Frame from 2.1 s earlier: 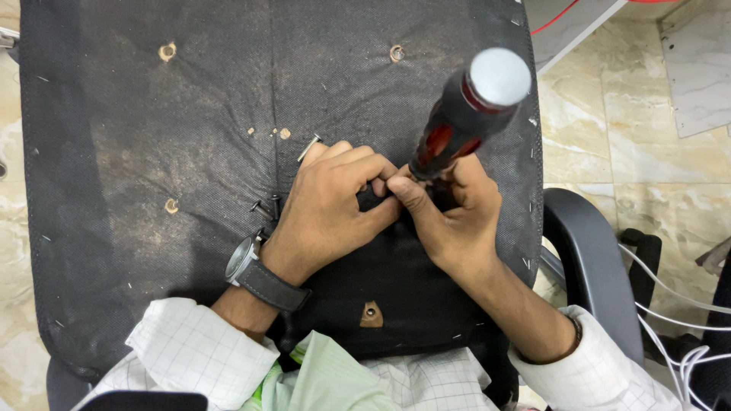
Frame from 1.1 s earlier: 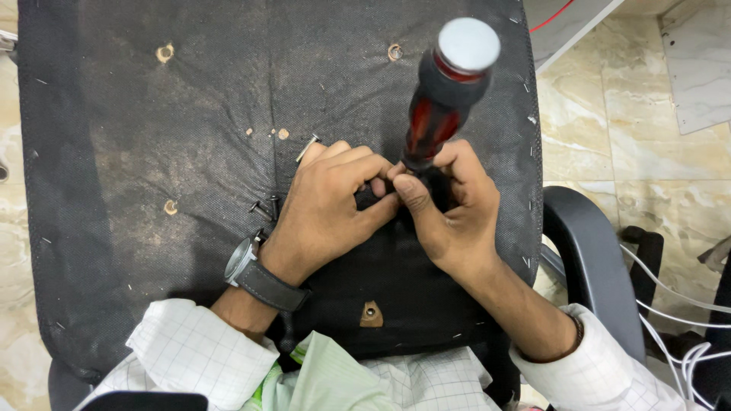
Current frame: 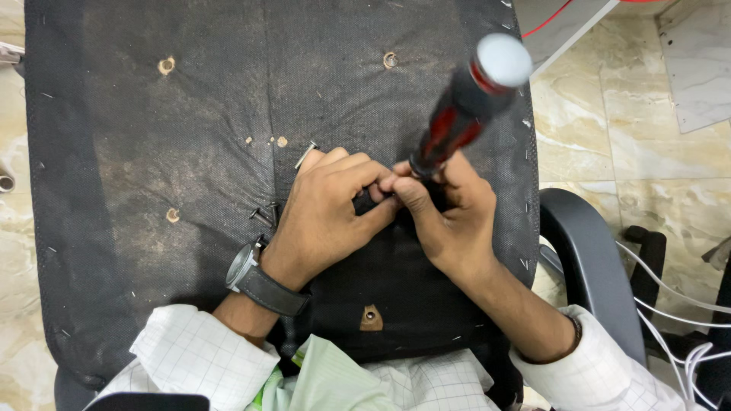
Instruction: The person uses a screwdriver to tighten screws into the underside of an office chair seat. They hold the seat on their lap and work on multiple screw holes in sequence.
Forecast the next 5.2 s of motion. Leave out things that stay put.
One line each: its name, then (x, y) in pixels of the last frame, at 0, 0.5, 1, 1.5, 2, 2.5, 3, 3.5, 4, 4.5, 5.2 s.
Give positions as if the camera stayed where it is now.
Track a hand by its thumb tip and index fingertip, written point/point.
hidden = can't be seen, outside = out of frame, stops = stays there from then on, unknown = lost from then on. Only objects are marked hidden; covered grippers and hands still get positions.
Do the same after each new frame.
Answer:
left hand: (398, 204)/(389, 191) (397, 203)/(390, 191) (401, 205)/(386, 193) (396, 205)/(389, 191) (398, 205)/(386, 193) (399, 204)/(389, 189) (398, 203)/(388, 190) (396, 204)/(379, 196) (398, 204)/(375, 197) (399, 202)/(380, 194) (398, 201)/(383, 191)
right hand: (403, 179)/(402, 171) (400, 183)/(401, 170) (409, 179)/(401, 172) (396, 184)/(409, 178) (419, 170)/(400, 161) (426, 169)/(403, 167) (409, 174)/(405, 163) (395, 186)/(398, 173) (405, 183)/(398, 171) (399, 184)/(395, 171) (405, 174)/(395, 167)

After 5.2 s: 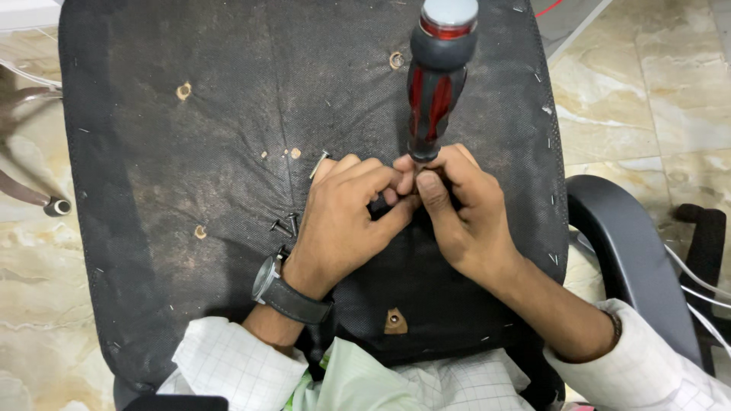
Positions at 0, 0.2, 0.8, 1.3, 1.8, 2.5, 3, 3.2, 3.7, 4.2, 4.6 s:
left hand: (415, 204)/(399, 195) (414, 205)/(402, 193) (415, 205)/(401, 195) (413, 210)/(404, 197) (412, 211)/(394, 206) (411, 214)/(389, 208) (414, 213)/(397, 206) (413, 216)/(395, 209) (416, 214)/(409, 201) (413, 214)/(400, 204) (413, 212)/(393, 209)
right hand: (418, 177)/(408, 171) (411, 184)/(415, 179) (414, 180)/(412, 175) (421, 176)/(430, 160) (408, 194)/(416, 185) (424, 186)/(412, 171) (418, 189)/(417, 177) (430, 183)/(412, 177) (427, 177)/(440, 163) (416, 190)/(419, 177) (410, 192)/(401, 190)

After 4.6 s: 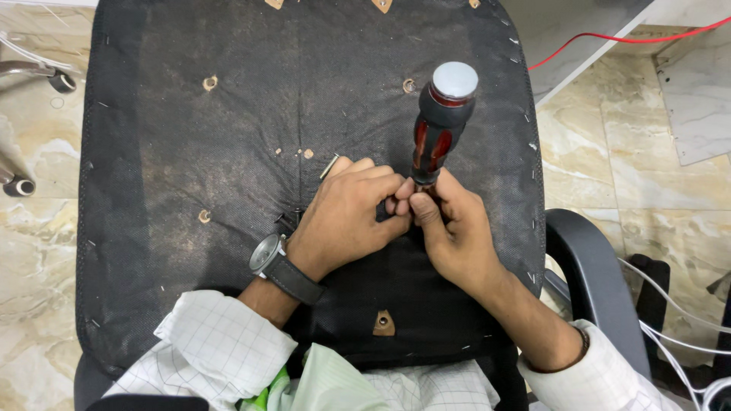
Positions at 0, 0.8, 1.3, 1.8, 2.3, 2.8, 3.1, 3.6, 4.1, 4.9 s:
left hand: (410, 213)/(392, 209) (409, 217)/(395, 209) (411, 215)/(395, 208) (414, 214)/(395, 208) (412, 209)/(392, 207) (414, 211)/(397, 206) (415, 214)/(401, 204) stops
right hand: (411, 193)/(402, 191) (419, 192)/(409, 188) (417, 192)/(409, 185) (430, 188)/(425, 176) (435, 185)/(418, 177) (433, 181)/(419, 179) (432, 181)/(417, 176) (419, 189)/(412, 183) (428, 191)/(420, 180) (418, 187)/(429, 178)

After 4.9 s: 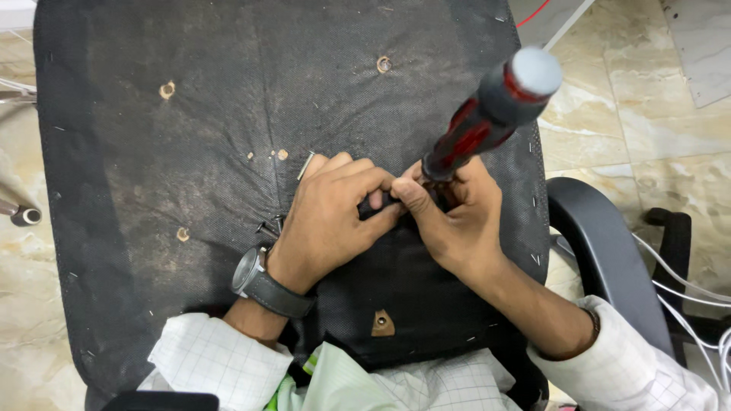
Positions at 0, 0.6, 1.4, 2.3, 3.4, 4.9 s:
right hand: (403, 180)/(415, 168) (399, 184)/(398, 172) (394, 182)/(402, 172) (402, 177)/(393, 174) (390, 189)/(391, 186) (407, 181)/(403, 175)

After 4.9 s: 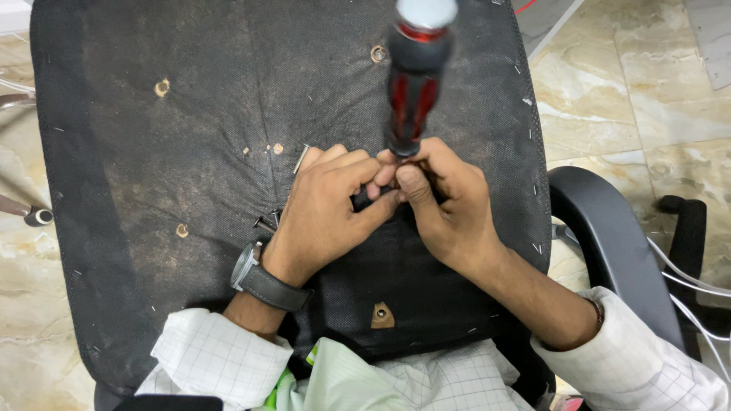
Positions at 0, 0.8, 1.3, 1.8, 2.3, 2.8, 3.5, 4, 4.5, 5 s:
right hand: (399, 171)/(395, 165) (387, 177)/(398, 162) (391, 175)/(403, 161) (384, 181)/(397, 172) (400, 172)/(384, 169) (387, 176)/(397, 170) (393, 173)/(392, 165) (389, 176)/(390, 169) stops

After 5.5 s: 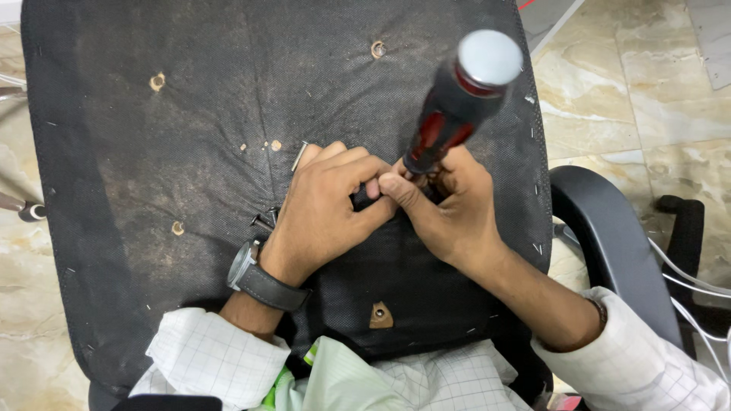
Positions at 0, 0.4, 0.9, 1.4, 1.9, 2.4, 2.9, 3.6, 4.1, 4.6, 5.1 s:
right hand: (389, 177)/(403, 164) (393, 170)/(398, 160) (391, 173)/(403, 167) (390, 174)/(402, 166) (393, 169)/(401, 159) (400, 166)/(409, 159) (405, 165)/(397, 168) (388, 179)/(403, 169) (389, 174)/(397, 166) (391, 173)/(396, 166) (400, 169)/(405, 159)

